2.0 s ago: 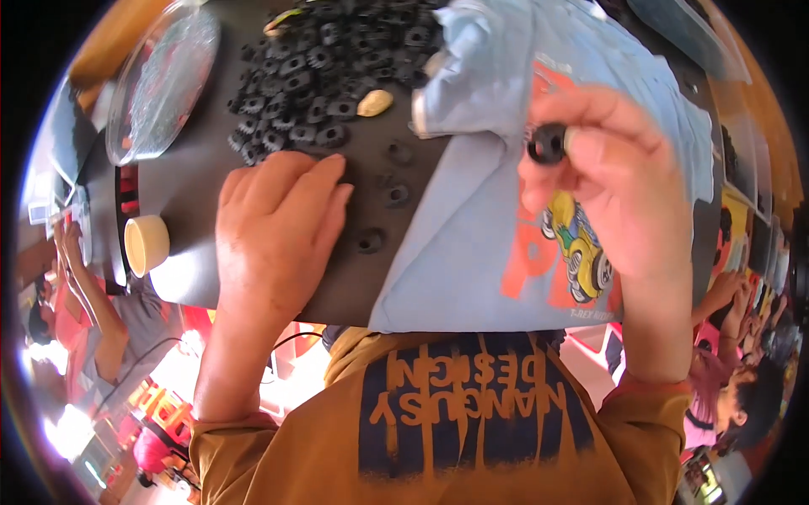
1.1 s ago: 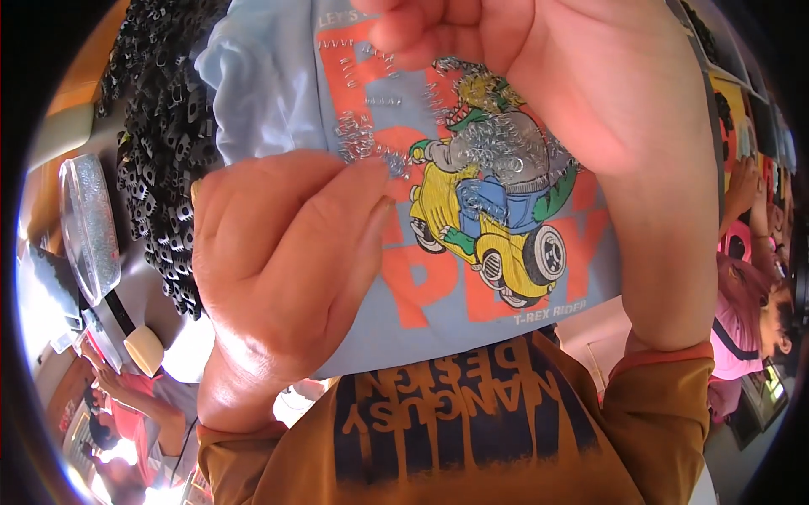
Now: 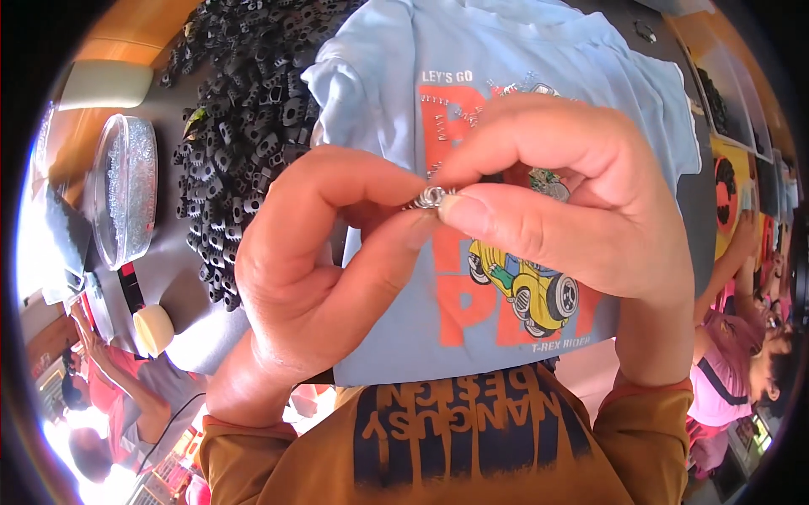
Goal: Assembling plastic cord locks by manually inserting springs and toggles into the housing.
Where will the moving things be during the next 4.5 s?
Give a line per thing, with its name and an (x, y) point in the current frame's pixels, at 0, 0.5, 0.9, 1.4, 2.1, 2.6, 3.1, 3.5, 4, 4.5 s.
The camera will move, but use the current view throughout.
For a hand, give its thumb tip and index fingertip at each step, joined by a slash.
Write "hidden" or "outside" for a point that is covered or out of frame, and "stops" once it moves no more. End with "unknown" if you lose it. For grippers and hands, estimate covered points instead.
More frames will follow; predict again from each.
black cord lock housing: (496, 101) (495, 115) (495, 125) (464, 174) (498, 160) (521, 151) (496, 185) (456, 226) (439, 204) (439, 178)
small metal spring: (421, 199) (456, 211) (445, 210) (430, 195) (486, 161) (521, 141) (496, 176) (451, 225) (431, 205) (431, 177)
black plastic toggle plunger: hidden hidden hidden hidden (260, 262) (269, 253) (288, 239) (392, 243) (405, 182) (362, 172)
left hand: (413, 224)/(403, 194) (421, 228)/(439, 208) (411, 231)/(432, 198) (381, 221)/(405, 174) (483, 254)/(484, 162) (268, 274)/(258, 259) (275, 257)/(273, 239) (336, 269)/(341, 247) (379, 197)/(381, 166) (343, 201)/(353, 153)
right hand: (476, 222)/(457, 211) (515, 170)/(485, 146) (516, 131)/(482, 114) (490, 174)/(447, 135) (533, 177)/(494, 135) (542, 173)/(496, 134) (516, 211)/(485, 185) (486, 259)/(444, 214) (459, 238)/(429, 192) (455, 219)/(426, 177)

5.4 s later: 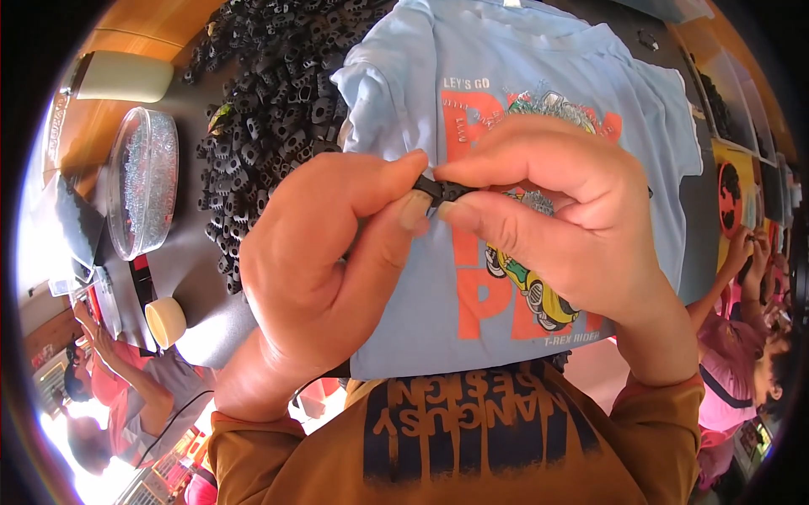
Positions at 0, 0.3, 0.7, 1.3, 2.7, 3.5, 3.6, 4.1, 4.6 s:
black cord lock housing: hidden hidden hidden hidden (341, 262) (475, 136) (515, 103) hidden hidden
small metal spring: hidden hidden hidden hidden hidden hidden (454, 179) (435, 210) (445, 189)
left hand: (394, 207)/(404, 170) (389, 213)/(405, 179) (421, 234)/(420, 149) (431, 211)/(424, 142) (335, 325)/(330, 319) (428, 207)/(446, 184) (431, 202)/(451, 183) (409, 217)/(418, 196) (420, 197)/(431, 179)
right hand: (462, 229)/(449, 192) (462, 236)/(445, 202) (458, 233)/(440, 201) (457, 211)/(438, 183) (369, 261)/(353, 245) (578, 74)/(539, 69) (569, 86)/(532, 80) (498, 152)/(475, 136) (476, 220)/(467, 200)

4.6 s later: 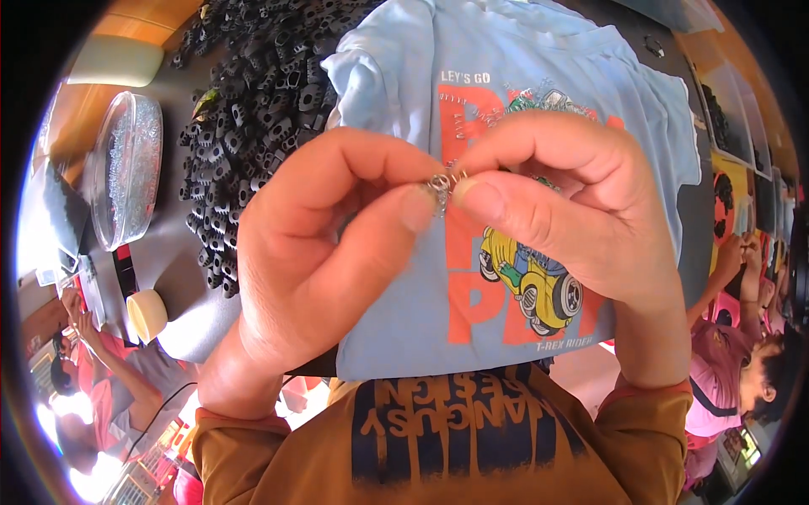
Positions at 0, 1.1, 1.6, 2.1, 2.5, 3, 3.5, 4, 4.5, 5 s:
black cord lock housing: hidden (512, 190) (510, 198) (514, 157) (503, 178) (496, 186) (484, 205) (496, 210) (540, 164) (487, 194)
small metal spring: (439, 186) (440, 178) (429, 193) (405, 176) (430, 193) (433, 198) (444, 204) (499, 180) (545, 162) (483, 192)
black plastic toggle plunger: (311, 240) (311, 240) (311, 240) (311, 240) (311, 240) (311, 240) (311, 240) (311, 240) (311, 240) (334, 233)
left hand: (412, 193)/(424, 174) (420, 196)/(429, 164) (397, 174)/(391, 206) (365, 162)/(372, 185) (405, 211)/(414, 198) (412, 223)/(417, 203) (420, 229)/(419, 204) (421, 242)/(443, 211) (432, 289)/(423, 266) (304, 247)/(304, 232)
right hand: (471, 222)/(461, 199) (476, 207)/(479, 191) (471, 212)/(471, 197) (512, 175)/(500, 149) (515, 219)/(479, 147) (497, 226)/(468, 161) (495, 231)/(475, 190) (498, 237)/(485, 205) (524, 192)/(516, 149) (492, 237)/(464, 183)

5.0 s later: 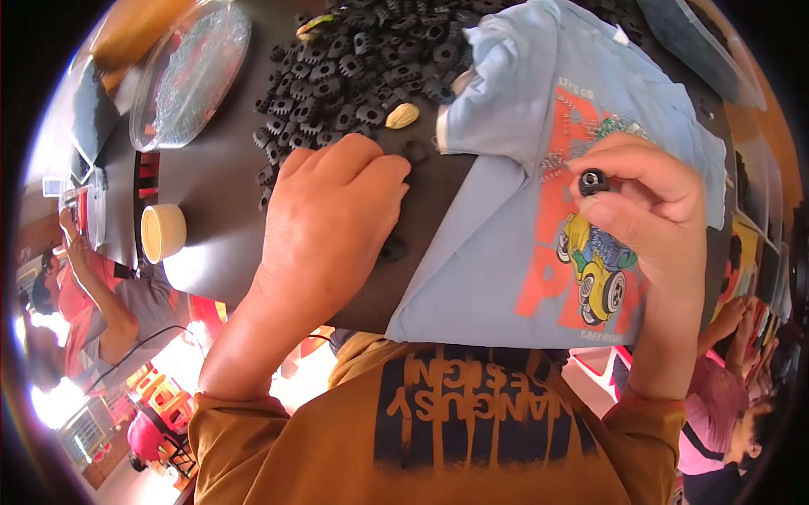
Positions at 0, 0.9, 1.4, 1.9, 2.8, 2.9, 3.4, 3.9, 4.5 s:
black cord lock housing: (593, 182) (573, 197) (573, 196) (565, 205) (565, 201) (573, 166) hidden hidden hidden
small metal spring: (590, 179) (569, 196) hidden hidden hidden hidden hidden hidden hidden
black plastic toggle plunger: (446, 178) (573, 171) (564, 184) (554, 194) hidden hidden hidden hidden hidden
black cord lock housing: (416, 151) (416, 151) (416, 151) (416, 151) (416, 151) (416, 151) (416, 151) (416, 151) (481, 120)
left hand: (386, 191)/(396, 175) (574, 178)/(571, 157) (557, 192)/(563, 173) (523, 198)/(547, 179) (539, 214)/(573, 168) (537, 215)/(580, 146) (552, 341)/(560, 332) (500, 343)/(519, 323) (419, 142)/(435, 123)
right hand: (590, 216)/(576, 168) (567, 238)/(578, 203) (559, 231)/(570, 206) (558, 240)/(566, 210) (562, 213)/(557, 200) (575, 187)/(574, 167) unknown

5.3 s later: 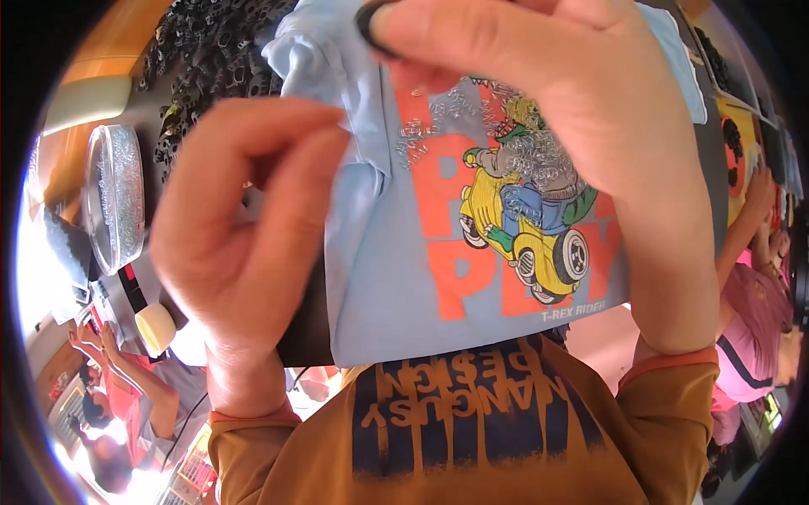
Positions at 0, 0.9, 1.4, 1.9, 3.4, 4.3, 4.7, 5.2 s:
black cord lock housing: (373, 25) (391, 22) (411, 77) (424, 110) hidden (454, 66) (455, 81) (441, 96)
small metal spring: hidden (416, 144) (339, 126) (334, 108) hidden (443, 66) (436, 80) (418, 95)
peanut in shell: (251, 172) (251, 172) (251, 172) (251, 172) (251, 172) (251, 172) (280, 182) (271, 190)
left hand: (318, 143)/(321, 117) (382, 170)/(387, 153) (311, 161)/(300, 137) (296, 151)/(298, 115) (431, 191)/(407, 174) (306, 288)/(283, 245) (285, 262)/(265, 212) (241, 172)/(241, 149)
right hand: outside/(384, 5) (410, 10)/(385, 18) (420, 98)/(389, 54) (417, 159)/(375, 104) (437, 126)/(408, 77) (428, 111)/(400, 71) (418, 128)/(398, 86) (412, 137)/(385, 111)

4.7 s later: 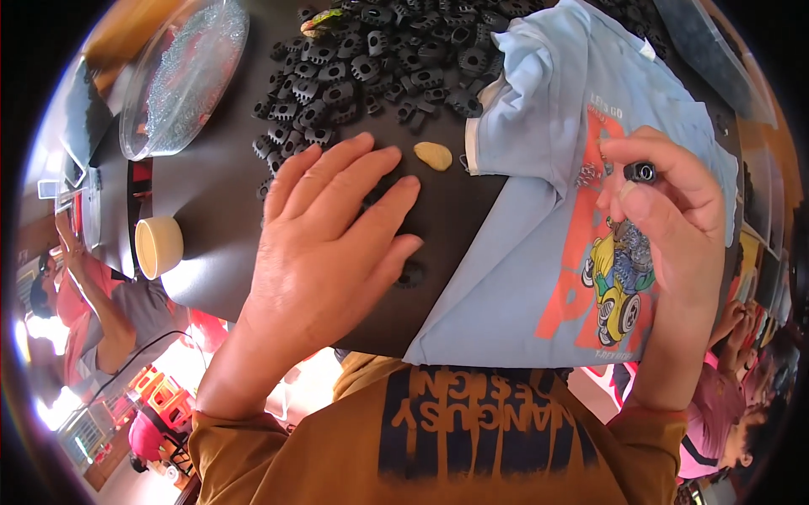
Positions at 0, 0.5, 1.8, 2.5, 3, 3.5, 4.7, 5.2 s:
black cord lock housing: (640, 172) (629, 175) (578, 212) (574, 209) (577, 212) (574, 226) hidden hidden
small metal spring: (645, 172) (631, 173) (573, 211) (569, 204) hidden hidden hidden hidden
black plastic toggle plunger: hidden (420, 110) (581, 194) (560, 190) (570, 202) hidden hidden hidden
left hand: (391, 235)/(408, 176) (396, 122)/(411, 100) (565, 202)/(586, 174) (538, 196)/(558, 175) (535, 203)/(565, 181) (540, 225)/(597, 173) (550, 347)/(580, 326) (552, 340)/(582, 319)
right hand: (630, 197)/(602, 148) (627, 202)/(590, 161) (575, 248)/(573, 206) (571, 246)/(566, 221) (570, 232)/(573, 218) (571, 265)/(573, 239) (601, 58)/(588, 31) (503, 121)/(494, 97)

